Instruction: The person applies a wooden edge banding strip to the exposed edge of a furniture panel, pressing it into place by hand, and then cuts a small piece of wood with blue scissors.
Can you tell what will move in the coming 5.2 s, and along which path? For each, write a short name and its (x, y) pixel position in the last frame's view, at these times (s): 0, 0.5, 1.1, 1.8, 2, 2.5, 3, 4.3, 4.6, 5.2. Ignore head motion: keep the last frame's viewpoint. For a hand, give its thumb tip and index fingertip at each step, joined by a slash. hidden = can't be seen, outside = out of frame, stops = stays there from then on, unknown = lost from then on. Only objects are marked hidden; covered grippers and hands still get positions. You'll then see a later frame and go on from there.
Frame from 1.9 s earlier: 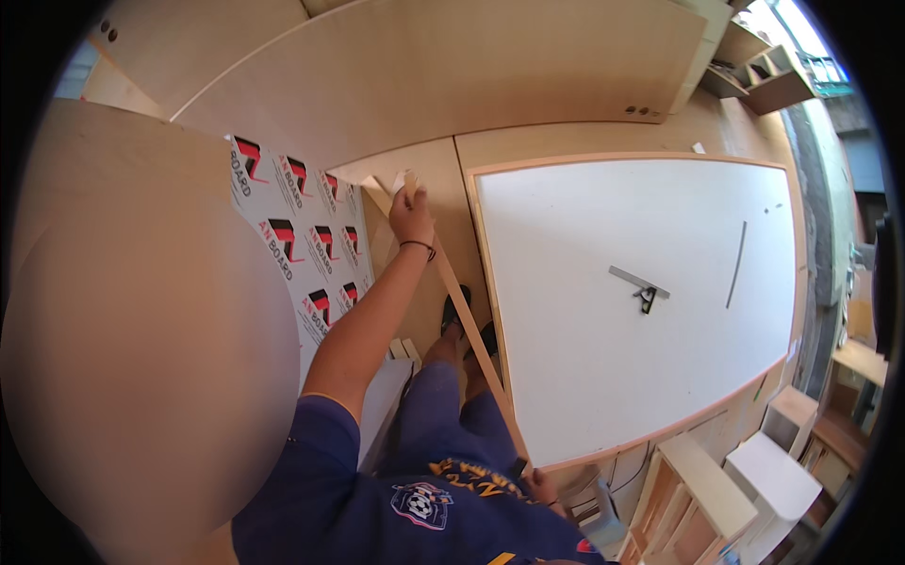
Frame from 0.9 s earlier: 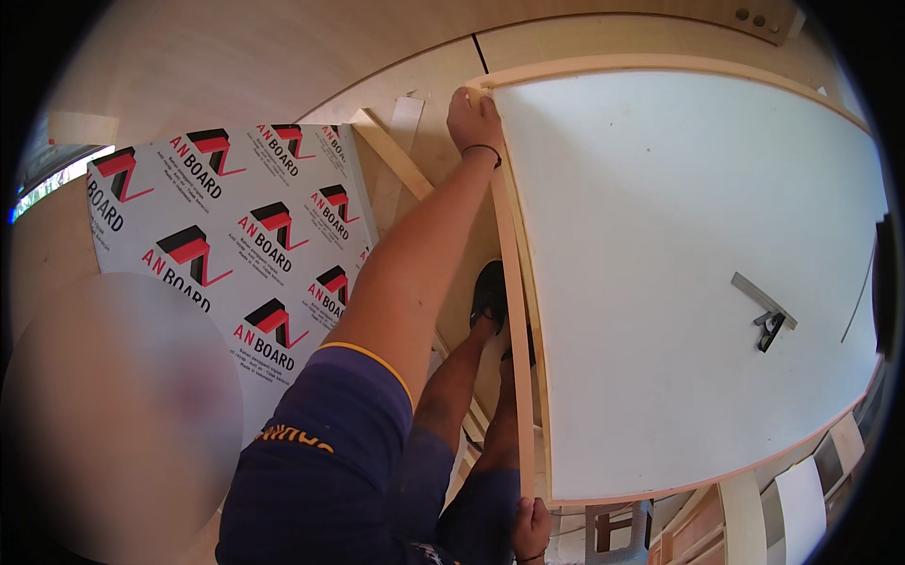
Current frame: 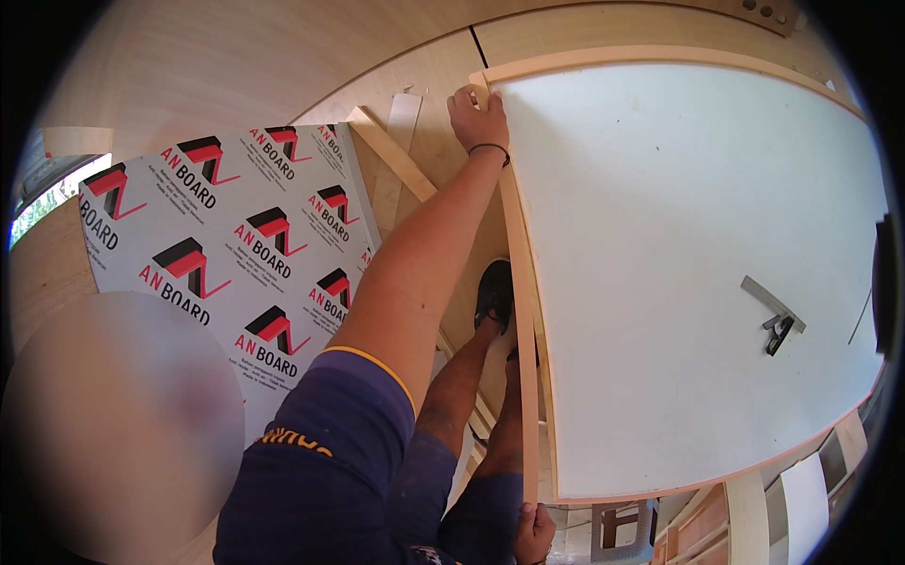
left hand: (498, 95)/(476, 94) (496, 96)/(476, 92) (495, 97)/(476, 92) (494, 95)/(476, 92) (495, 95)/(477, 92) (491, 94)/(474, 91) (491, 95)/(472, 89) (483, 87)/(467, 84) (482, 91)/(470, 87) (470, 105)/(473, 86)
right hand: (528, 504)/(522, 512) (526, 505)/(522, 513) (528, 506)/(521, 511) (523, 507)/(519, 515) (522, 508)/(518, 517) (519, 508)/(517, 507) (519, 507)/(514, 506) (511, 499)/(508, 502) (510, 499)/(507, 498) (515, 493)/(510, 503)

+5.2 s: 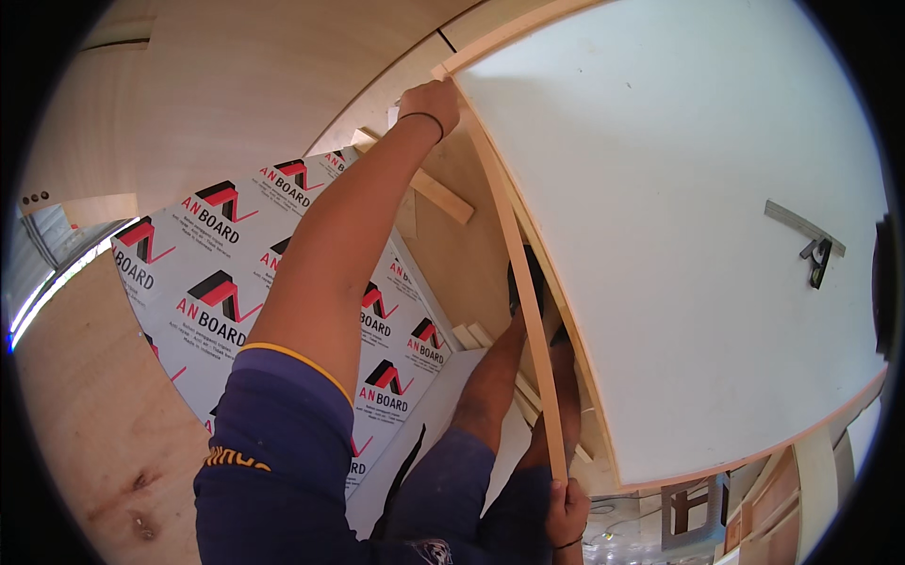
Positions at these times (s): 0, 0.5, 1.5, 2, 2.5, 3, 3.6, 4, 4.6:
wooden edge banding strip: (522, 275) (532, 284) (542, 301) (550, 300) (556, 310) (557, 308) (560, 320) (562, 322) (571, 350)
left hand: (445, 99)/(446, 82) (490, 129)/(462, 121) (509, 183)/(490, 170) (508, 180)/(487, 166) (512, 235)/(529, 224) (519, 249)/(534, 237) (532, 273)/(545, 265) (532, 275)/(545, 265) (566, 345)/(572, 342)
right hand: (557, 480)/(555, 491) (567, 467)/(565, 483) (567, 459)/(567, 474) (577, 444)/(576, 454) (579, 427)/(577, 442) (579, 425)/(578, 437) (584, 410)/(583, 421) (586, 400)/(587, 413) (582, 389)/(581, 399)

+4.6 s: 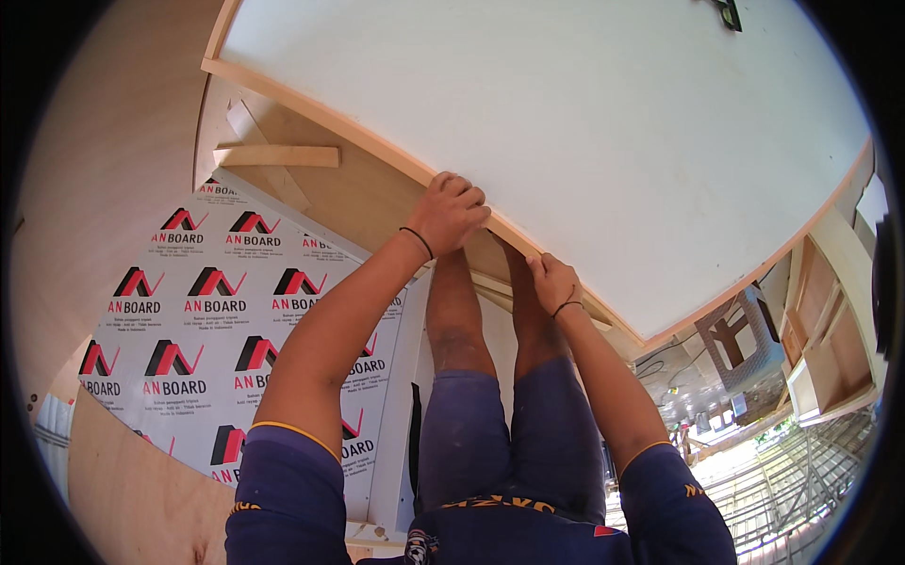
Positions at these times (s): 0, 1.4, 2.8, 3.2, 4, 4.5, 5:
wooden edge banding strip: (492, 222) (505, 246) (547, 261) (546, 260) (561, 267) (582, 286) (600, 302)
left hand: (477, 220)/(481, 212) (590, 89)/(505, 54) (515, 253)/(527, 239) (515, 249)/(519, 240) (556, 266)/(559, 242) (596, 271)/(651, 223) (652, 284)/(668, 217)
right hand: (532, 257)/(541, 269) (515, 255)/(523, 264) (572, 292)/(573, 291) (572, 287)/(574, 290) (601, 337)/(580, 322) (632, 346)/(634, 340) (639, 345)/(643, 338)

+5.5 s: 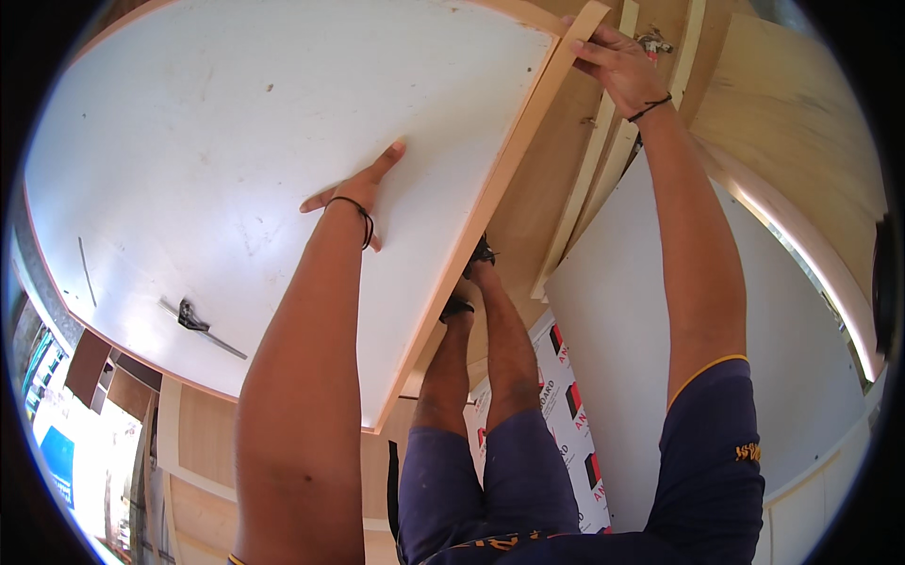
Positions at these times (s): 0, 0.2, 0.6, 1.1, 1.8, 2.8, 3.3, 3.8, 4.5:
wooden edge banding strip: (478, 220) (477, 227) (477, 227) (480, 226) (478, 229) (464, 231) (460, 255) (462, 249) (453, 272)
left hand: (409, 140)/(316, 206) (414, 140)/(321, 200) (410, 140)/(341, 187) (412, 141)/(334, 189) (412, 135)/(333, 186) (511, 152)/(500, 166) (510, 189)/(497, 186) (513, 179)/(497, 188) (443, 294)/(435, 304)
right hand: (577, 40)/(566, 22) (577, 40)/(567, 24) (575, 41)/(568, 26) (575, 43)/(570, 30) (570, 38)/(571, 33) (568, 35)/(566, 39) (535, 113)/(531, 103) (524, 142)/(525, 168) (507, 163)/(508, 161)

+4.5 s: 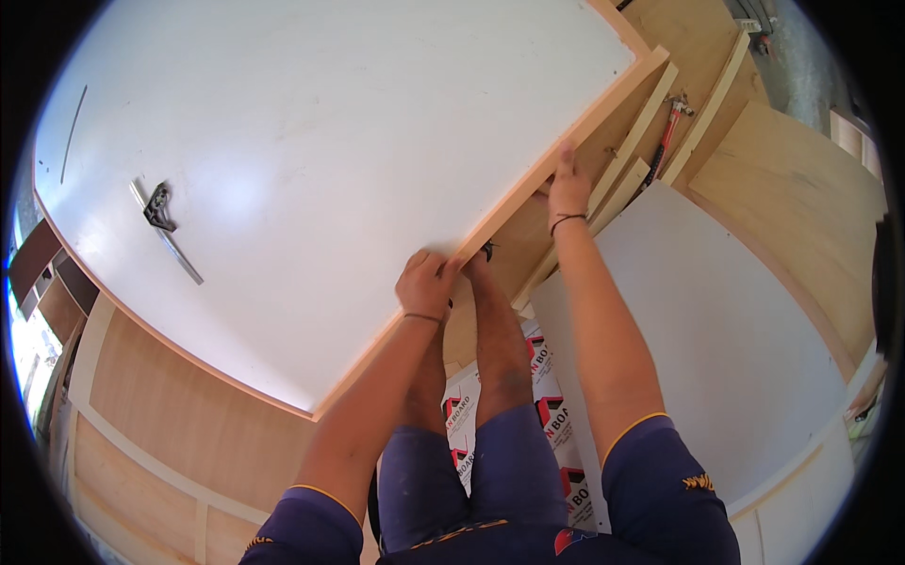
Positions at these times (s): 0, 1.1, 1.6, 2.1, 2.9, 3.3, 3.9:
wooden edge banding strip: (484, 230) (409, 309) (466, 312) stops
left hand: (459, 257)/(445, 267) (376, 373)/(368, 367) (375, 400)/(369, 397) (318, 399)/(318, 381) (392, 384)/(388, 373) (564, 320)/(518, 308) (749, 28)/(712, 36)
right hand: (565, 141)/(553, 149) (461, 324)/(466, 315) (565, 363)/(570, 333) (696, 473)/(704, 446) (790, 416)/(793, 389) (825, 404)/(824, 380) unknown

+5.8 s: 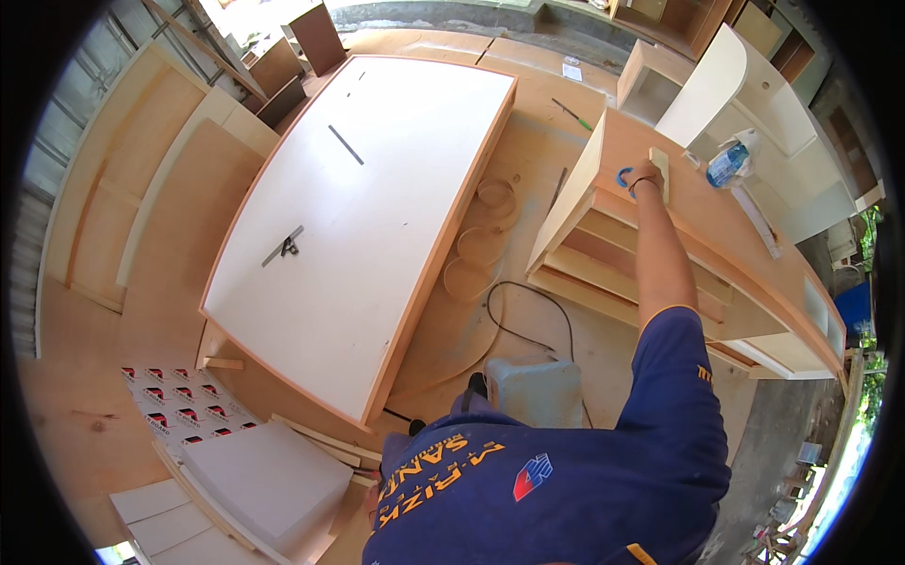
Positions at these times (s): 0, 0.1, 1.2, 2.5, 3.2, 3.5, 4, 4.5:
wooden edge banding strip: (276, 377) (276, 377) (276, 377) (340, 401) (342, 398) (344, 398) (333, 392) (323, 384)
blue-handled scissors: (625, 177) (624, 177) (410, 427) (356, 428) (359, 427) (357, 427) (361, 427) (395, 423)
left hand: (373, 477)/(370, 477) (371, 477)/(368, 477) (372, 475)/(377, 475) (377, 426)/(387, 426) (377, 426)/(385, 426) (377, 427)/(383, 426) (382, 431)/(390, 433) (383, 444)/(382, 445)
right hand: (628, 174)/(636, 173) (624, 177)/(631, 176) (442, 435)/(439, 421) (376, 417)/(382, 408) (381, 417)/(382, 407) (379, 417)/(384, 408) (382, 424)/(387, 412) (418, 420)/(422, 414)

